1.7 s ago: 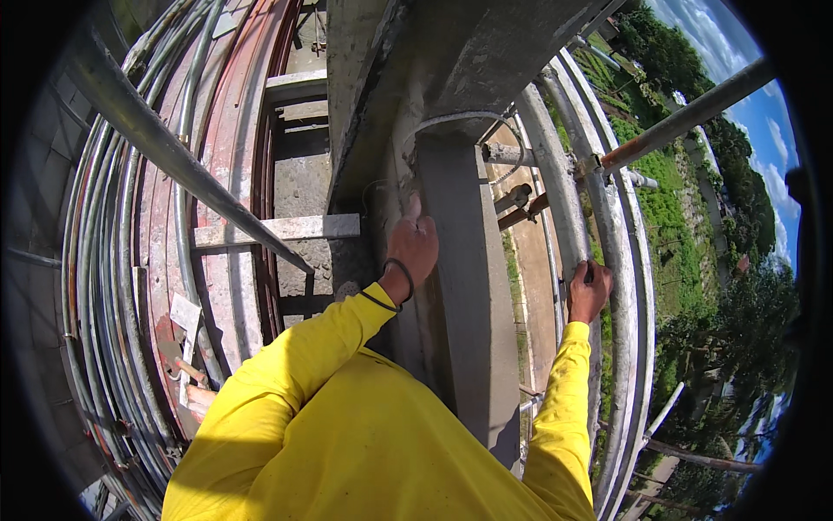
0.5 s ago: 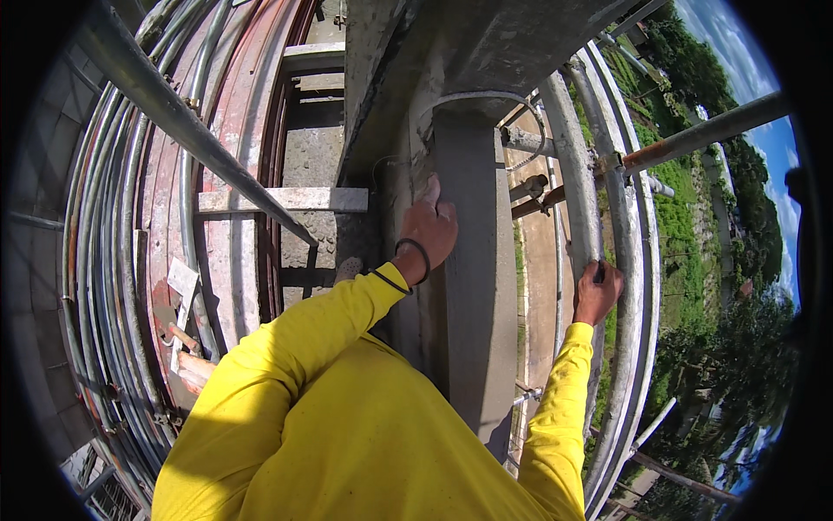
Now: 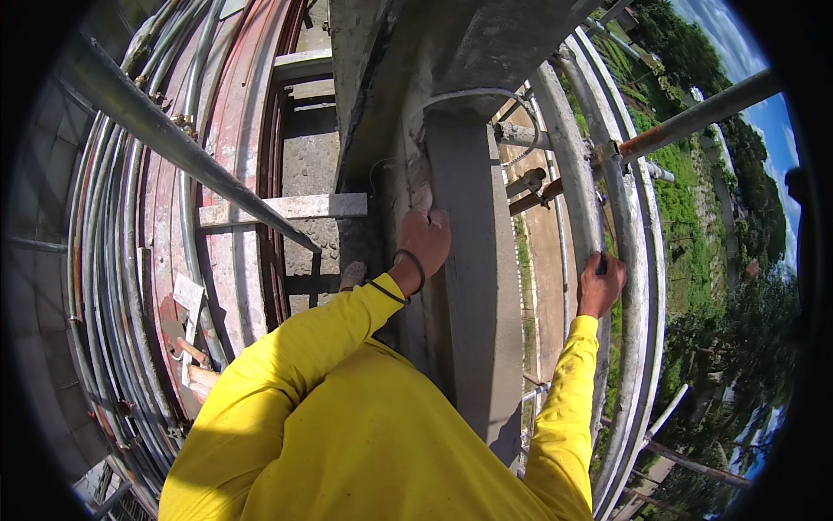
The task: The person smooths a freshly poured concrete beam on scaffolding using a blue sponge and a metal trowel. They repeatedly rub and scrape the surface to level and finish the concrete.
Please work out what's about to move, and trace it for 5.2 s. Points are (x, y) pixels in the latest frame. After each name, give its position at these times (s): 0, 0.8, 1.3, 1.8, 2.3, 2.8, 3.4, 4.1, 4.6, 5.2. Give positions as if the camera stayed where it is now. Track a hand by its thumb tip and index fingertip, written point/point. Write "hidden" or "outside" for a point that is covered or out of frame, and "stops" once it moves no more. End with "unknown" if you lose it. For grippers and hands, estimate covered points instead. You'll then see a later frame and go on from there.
thin flat metal blade: (427, 169) (422, 171) (399, 188) (424, 169) (526, 273) (494, 251) (553, 222) hidden hidden (556, 251)
left hand: (439, 212)/(425, 186) (433, 218)/(421, 191) (370, 238)/(375, 220) (375, 196)/(398, 171) (457, 266)/(480, 253) (431, 253)/(450, 237) (474, 280)/(489, 250) (302, 284)/(302, 277) (231, 391)/(221, 404) (192, 342)/(194, 354)
right hand: (598, 256)/(606, 255) (596, 256)/(604, 254) (594, 254)/(600, 254) (579, 263)/(583, 260) (524, 275)/(513, 269) (540, 401)/(531, 393) (556, 216)/(541, 214) (545, 267)/(537, 277) (545, 237)/(542, 255) (558, 278)/(560, 273)

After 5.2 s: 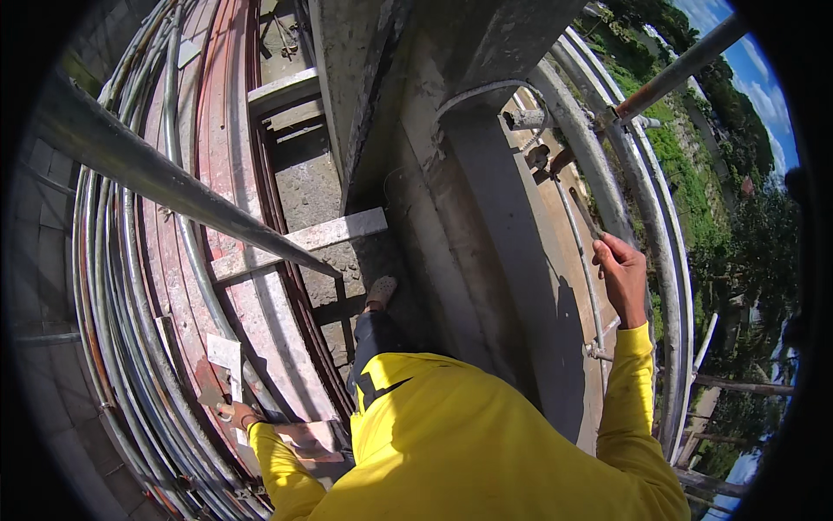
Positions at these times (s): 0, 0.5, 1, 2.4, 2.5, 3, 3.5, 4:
thin flat metal blade: (587, 219) (617, 279) (628, 336) (635, 346) (635, 344) (636, 338) stops
pointed metal trowel with wooden handle: (216, 399) (315, 339) (431, 162) (450, 157) (450, 155) (434, 156) (438, 164) (430, 158)
left hand: (236, 402)/(240, 414) (297, 394)/(288, 380) (385, 208)/(386, 186) (405, 192)/(424, 159) (404, 192)/(424, 158) (389, 204)/(393, 181) (393, 207)/(397, 182) (384, 204)/(389, 182)
right hand: (597, 243)/(595, 239) (618, 305)/(617, 301) (620, 362)/(623, 354) (629, 370)/(625, 366) (629, 370)/(625, 367) (628, 364)/(625, 362) stops

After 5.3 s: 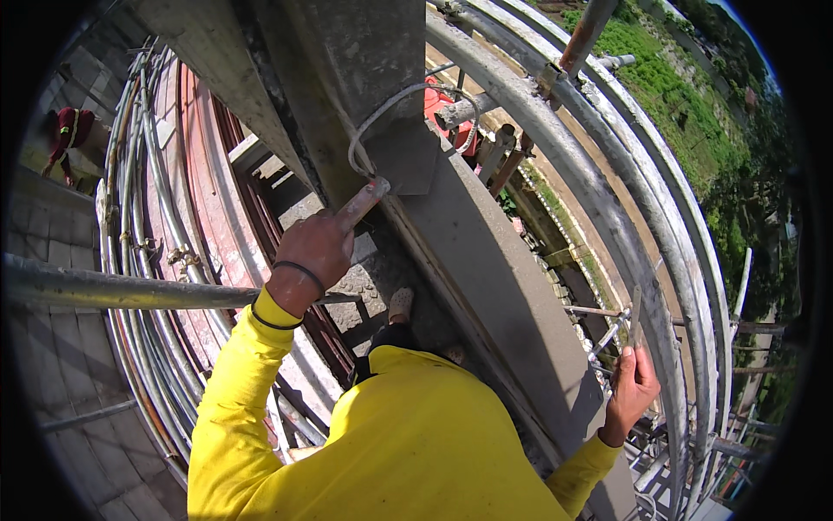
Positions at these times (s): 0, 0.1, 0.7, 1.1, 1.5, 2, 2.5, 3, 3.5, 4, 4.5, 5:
thin flat metal blade: (634, 320) (633, 319) (636, 322) (633, 314) (628, 313) (629, 321) (597, 302) (587, 265) (577, 244) (549, 267) (538, 241) (340, 183)
pointed metal trowel with wooden handle: (387, 182) (379, 177) (368, 189) (354, 200) (364, 206) (376, 188) (363, 267) (320, 364) (302, 439) (284, 441) (282, 439) hidden
left hand: (348, 232)/(348, 215) (347, 230)/(347, 213) (334, 246)/(335, 226) (331, 263)/(329, 239) (338, 262)/(335, 241) (345, 244)/(342, 227) (327, 330)/(314, 287) (327, 407)/(316, 409) (330, 440)/(329, 449) (302, 425)/(297, 436) (286, 382)/(274, 387) (330, 257)/(324, 221)
right hand: (630, 350)/(625, 349) (629, 349)/(624, 348) (630, 352)/(628, 348) (630, 343)/(628, 343) (625, 342)/(620, 344) (625, 350)/(621, 349) (600, 336)/(602, 329) (591, 298)/(590, 292) (592, 268)/(590, 276) (561, 300)/(561, 305) (537, 249)/(530, 241) (350, 199)/(353, 206)

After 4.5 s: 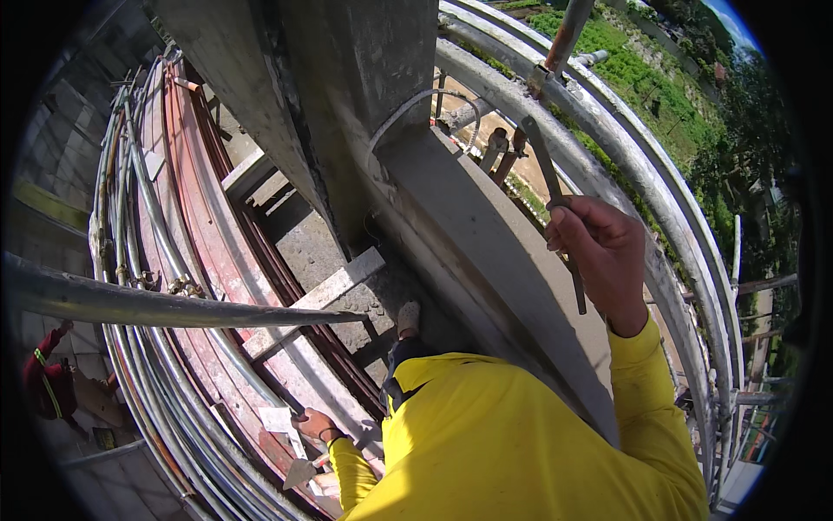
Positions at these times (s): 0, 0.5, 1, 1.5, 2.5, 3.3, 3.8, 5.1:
thin flat metal blade: (557, 208) (356, 185) (371, 203) (389, 171) (407, 160) (391, 166) (403, 154) (455, 192)
left hand: (303, 410)/(291, 417) (352, 261)/(341, 225) (352, 258)/(354, 237) (366, 220)/(373, 194) (375, 198)/(389, 175) (364, 217)/(374, 191) (372, 202)/(388, 177) (424, 232)/(430, 209)
right hand: (559, 215)/(549, 210) (370, 198)/(370, 206) (435, 153)/(436, 151) (424, 154)/(430, 156) (650, 296)/(653, 296) (656, 312)/(656, 319) (657, 298)/(656, 305) (676, 325)/(668, 328)

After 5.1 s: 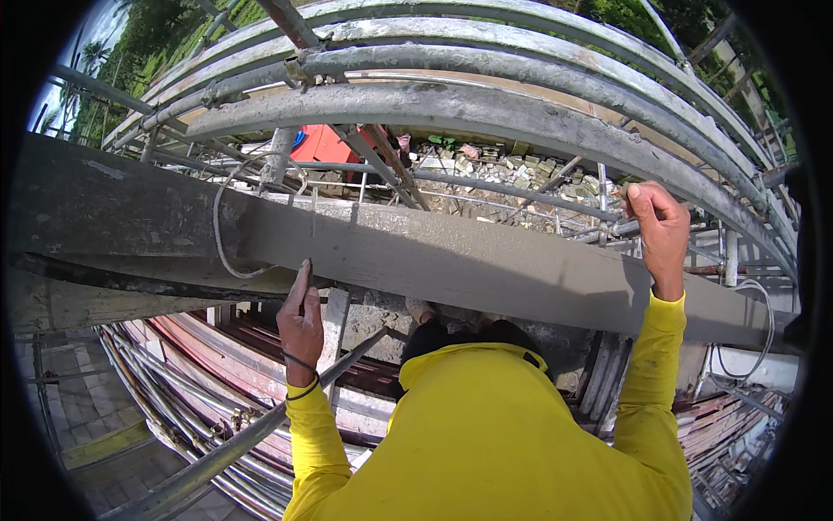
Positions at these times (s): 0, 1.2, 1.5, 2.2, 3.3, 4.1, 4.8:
thin flat metal blade: (311, 234) (480, 273) (491, 255) (494, 280) (444, 253) (403, 259) (356, 241)
left hand: (310, 289)/(305, 264) (424, 293)/(426, 286) (436, 291)/(445, 273) (440, 303)/(439, 295) (403, 289)/(390, 288) (362, 291)/(351, 289) (324, 281)/(315, 281)
right hand: (631, 190)/(626, 197) (584, 371)/(593, 365) (564, 364)/(570, 358) (555, 375)/(561, 369) (541, 394)/(538, 394) (544, 398)/(539, 401) (551, 392)/(546, 394)

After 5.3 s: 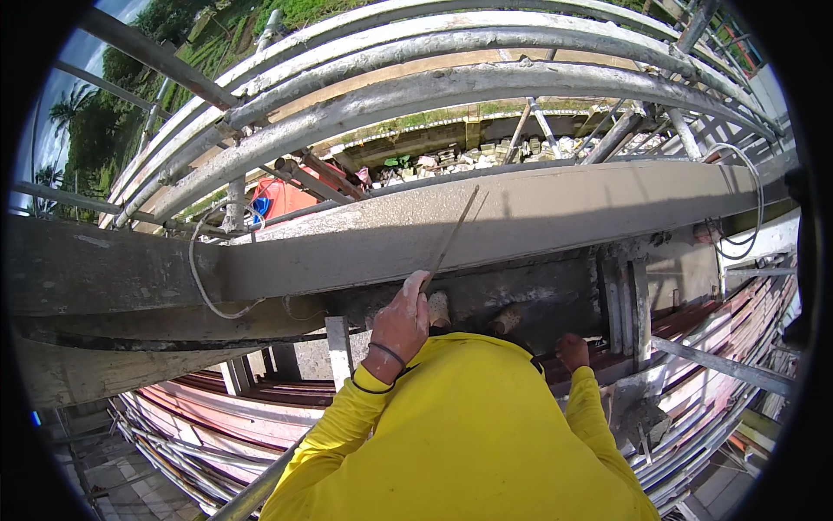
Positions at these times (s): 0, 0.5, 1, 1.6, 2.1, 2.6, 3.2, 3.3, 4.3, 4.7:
thin flat metal blade: (452, 234) (423, 221) (379, 226) (387, 234) (406, 234) (451, 217) (288, 198) (325, 199) (650, 178) (788, 250)
left hand: (425, 298)/(423, 272) (404, 287)/(399, 265) (366, 289)/(360, 272) (364, 294)/(358, 272) (369, 296)/(364, 277) (423, 281)/(420, 259) (301, 268)/(291, 250) (312, 262)/(304, 243) (626, 198)/(619, 196) (752, 239)/(752, 236)
right hand: (561, 341)/(557, 344) (557, 352)/(553, 355) (565, 346)/(563, 349) (562, 347)/(558, 352) (561, 348)/(559, 352) (559, 347)/(554, 351) (589, 355)/(589, 358) (599, 359)/(603, 360) (757, 349)/(762, 359) (779, 243)/(769, 226)

